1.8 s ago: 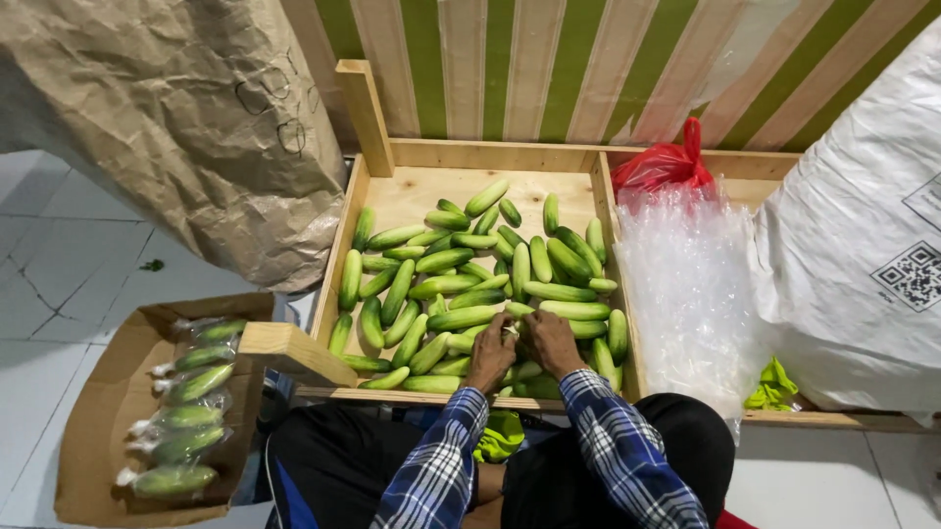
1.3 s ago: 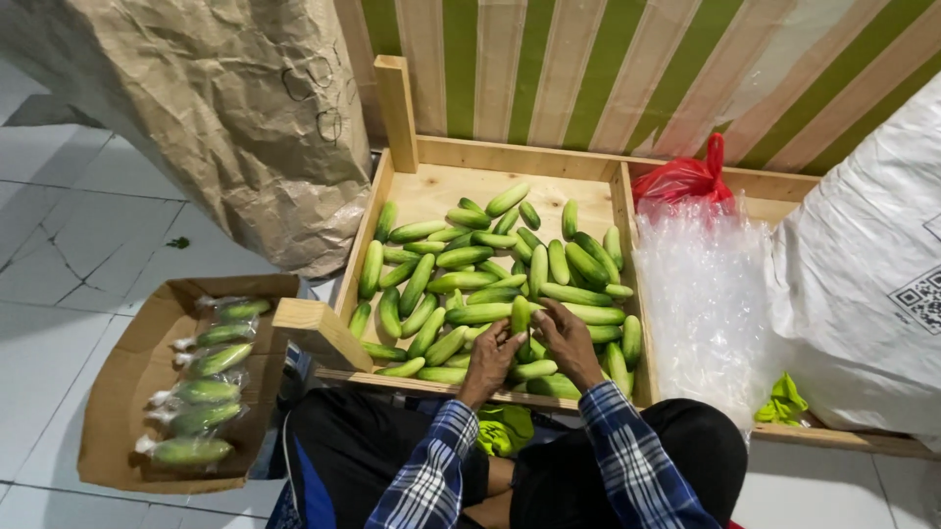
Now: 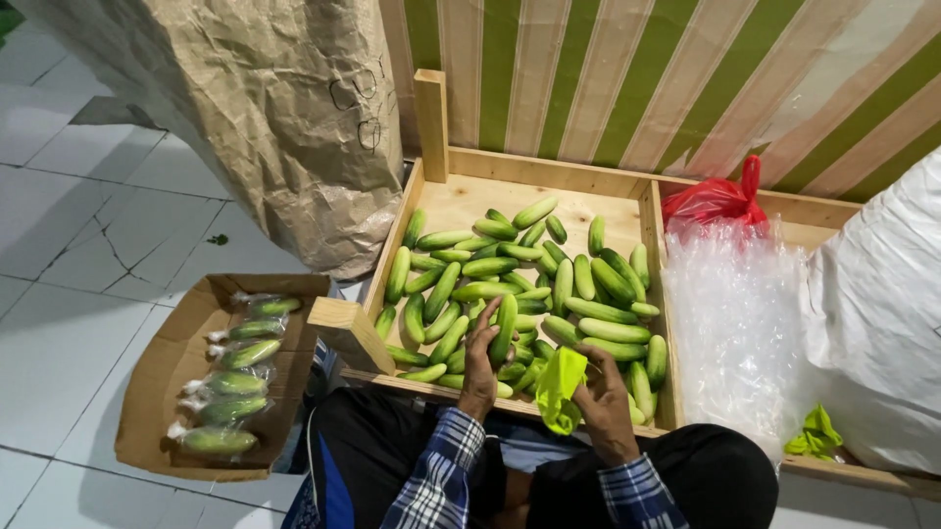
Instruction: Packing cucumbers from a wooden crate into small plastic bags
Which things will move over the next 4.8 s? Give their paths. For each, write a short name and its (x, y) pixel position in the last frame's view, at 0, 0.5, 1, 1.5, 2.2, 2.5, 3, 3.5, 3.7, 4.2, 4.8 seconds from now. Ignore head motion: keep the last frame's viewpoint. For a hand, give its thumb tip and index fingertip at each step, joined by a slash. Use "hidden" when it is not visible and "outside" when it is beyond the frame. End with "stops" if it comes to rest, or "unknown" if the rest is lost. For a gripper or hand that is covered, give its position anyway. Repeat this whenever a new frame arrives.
small green cucumber: (503, 329) (529, 313) (523, 313) (531, 337) (522, 342) (515, 316) (504, 315) (522, 350) (507, 354) (524, 348) (522, 357)
neon yellow-green cloth: (560, 388) (531, 331) (520, 343) (530, 309) (515, 312) (507, 345) (507, 327) (523, 294) (503, 321) (523, 296) (523, 307)
left hand: (495, 328)/(500, 296) (510, 330)/(519, 310) (509, 319)/(512, 294) (524, 326)/(518, 304) (504, 317)/(511, 299) (498, 319)/(511, 297) (489, 310)/(508, 301) (511, 331)/(522, 312) (491, 331)/(514, 300) (510, 329)/(513, 303) (510, 329)/(530, 311)
right hand: (568, 381)/(576, 347) (532, 355)/(534, 320) (522, 369)/(522, 342) (542, 332)/(534, 325) (532, 334)/(528, 315) (518, 365)/(521, 329) (522, 346)/(523, 316) (534, 303)/(532, 281) (520, 343)/(522, 304) (537, 315)/(538, 291) (535, 328)/(541, 294)

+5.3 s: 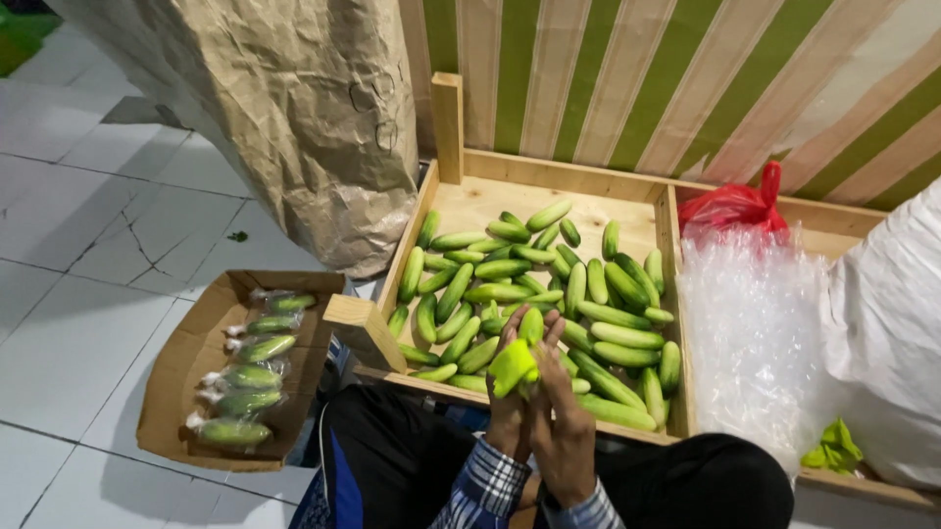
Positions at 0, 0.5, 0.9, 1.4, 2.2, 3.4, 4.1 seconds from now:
small green cucumber: (529, 332) (517, 329) (536, 370) (530, 333) (529, 369) (527, 341) (533, 335)
neon yellow-green cloth: (513, 366) (514, 370) (539, 322) (524, 370) (519, 343) (571, 375) (513, 381)
left hand: (509, 332)/(526, 310) (499, 319)/(514, 297) (532, 343)/(535, 321) (512, 329)/(524, 304) (518, 333)/(533, 312) (521, 316)/(521, 307) (520, 321)/(538, 306)
right hand: (531, 392)/(536, 353) (537, 396)/(529, 358) (550, 343)/(554, 310) (537, 394)/(544, 355) (543, 365)/(541, 330) (575, 388)/(586, 368) (535, 394)/(529, 372)

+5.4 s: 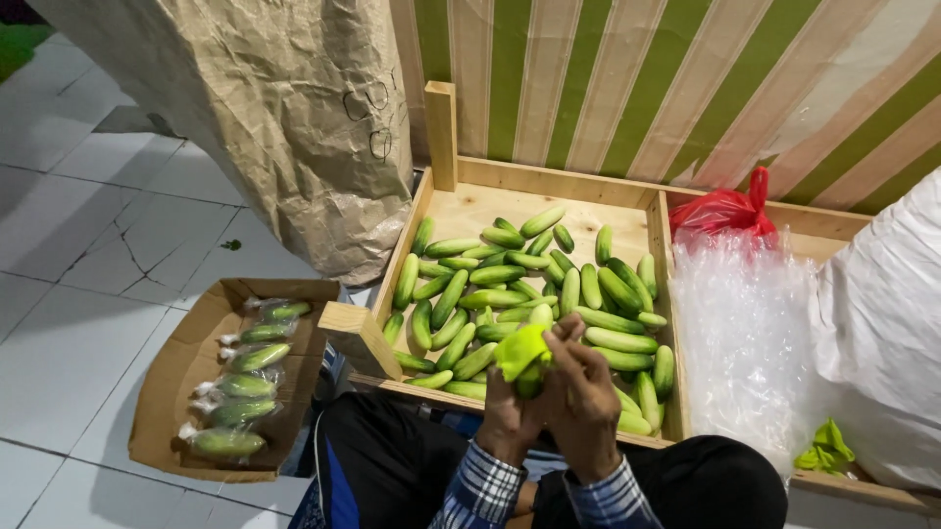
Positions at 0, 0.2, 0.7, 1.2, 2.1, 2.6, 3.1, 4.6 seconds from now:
small green cucumber: (531, 367) (541, 362) (504, 341) (536, 373) (529, 351) (540, 343) (531, 377) (535, 370)
neon yellow-green cloth: (522, 350) (541, 312) (563, 371) (527, 356) (510, 412) (532, 375) (526, 340) (530, 329)
left hand: (523, 346)/(569, 321) (538, 341)/(544, 317) (486, 313)/(502, 298) (529, 332)/(535, 311) (519, 325)/(534, 311) (529, 329)/(550, 325) (528, 325)/(544, 314) (526, 329)/(554, 311)
right hand: (555, 363)/(551, 340) (564, 331)/(568, 298) (580, 383)/(587, 357) (561, 370)/(551, 354) (544, 423)/(530, 401) (557, 399)/(556, 373) (557, 366)/(552, 338) (550, 344)/(551, 322)

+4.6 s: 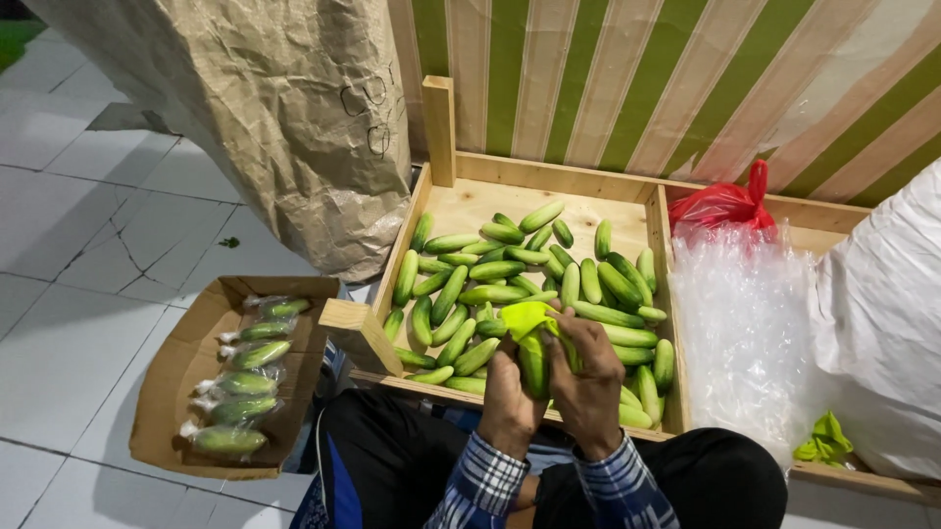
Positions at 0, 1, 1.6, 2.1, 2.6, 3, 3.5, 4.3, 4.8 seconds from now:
small green cucumber: (534, 361) (527, 357) (528, 371) (529, 345) (515, 340) (532, 372) (533, 374) (533, 354) (537, 351)
neon yellow-green cloth: (529, 320) (532, 315) (520, 320) (541, 314) (557, 353) (537, 321) (570, 324) (522, 436) (553, 448)
left hand: (525, 321)/(553, 303) (516, 315)/(541, 301) (543, 349)/(550, 320) (540, 331)/(529, 320) (505, 310)/(514, 314) (537, 335)/(547, 323) (534, 338)/(534, 338) (537, 325)/(539, 330) (540, 320)/(543, 326)
right hand: (550, 335)/(550, 314) (545, 339)/(548, 323) (537, 336)/(535, 311) (555, 333)/(548, 327) (535, 381)/(536, 382) (550, 336)/(551, 325) (561, 338)/(558, 336) (531, 440)/(521, 431) (550, 404)/(552, 400)

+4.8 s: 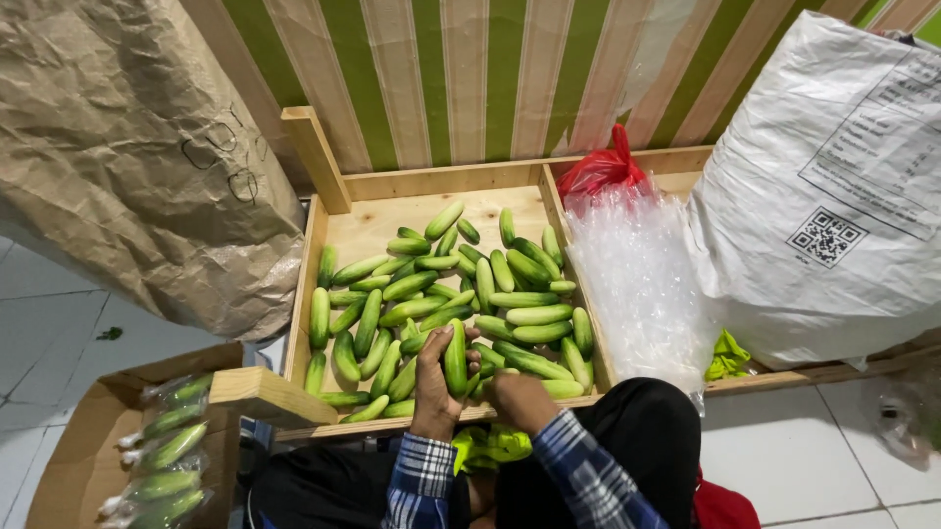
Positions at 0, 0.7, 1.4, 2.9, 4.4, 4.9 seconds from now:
small green cucumber: (456, 359) (454, 356) (477, 351) (451, 339) (485, 307) (487, 305)
small clear plastic bag: hidden hidden (552, 251) (460, 264) (456, 311) (449, 306)
left hand: (451, 328)/(455, 333) (450, 327)/(457, 327) (472, 317)/(482, 322) (431, 317)/(444, 318) (457, 326)/(458, 317) (445, 323)/(449, 314)
right hand: (490, 403)/(491, 399) (567, 292)/(571, 274) (565, 282)/(577, 241) (447, 355)/(448, 324) (459, 321)/(472, 314) (463, 318)/(473, 313)

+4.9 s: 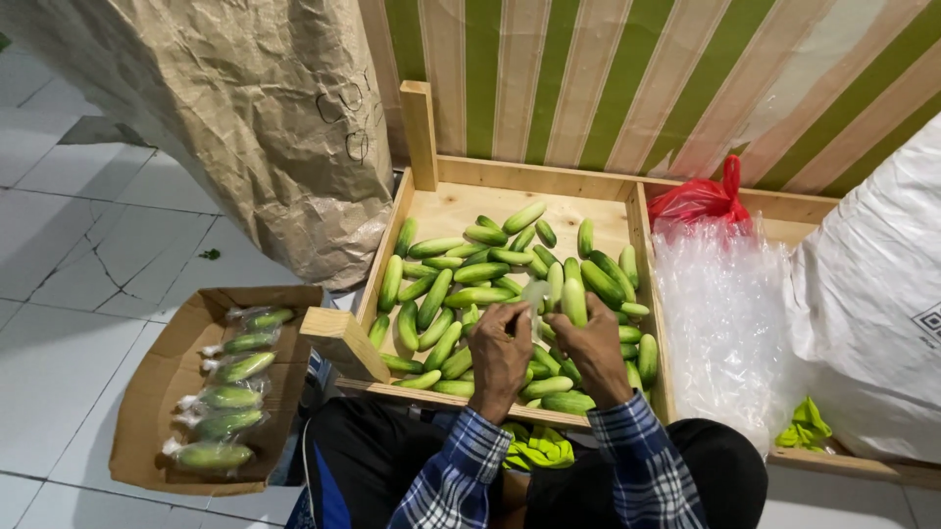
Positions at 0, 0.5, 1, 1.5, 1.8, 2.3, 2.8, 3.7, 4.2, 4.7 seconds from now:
small green cucumber: (573, 304) (563, 311) (555, 322) (558, 320) (560, 318) (559, 320) (558, 323) (540, 344) (521, 314) (530, 346)
small clear plastic bag: (534, 297) (529, 291) (523, 290) (520, 299) (516, 296) (543, 316) (550, 312) (543, 328) (523, 302) (531, 336)
left hand: (526, 312)/(531, 304) (526, 308)/(539, 299) (525, 305)/(526, 298) (540, 309)/(543, 302) (553, 311)/(556, 304) (550, 303)/(552, 296) (547, 300)/(548, 295) (534, 302)/(539, 288) (526, 265)/(527, 265) (525, 332)/(527, 316)
right hand: (546, 311)/(557, 309) (542, 328)/(542, 300) (554, 351)/(552, 308) (555, 336)/(562, 306) (554, 334)/(565, 301) (552, 342)/(570, 305) (566, 340)/(566, 294) (558, 311)/(556, 308) (534, 282)/(535, 280) (540, 337)/(535, 323)

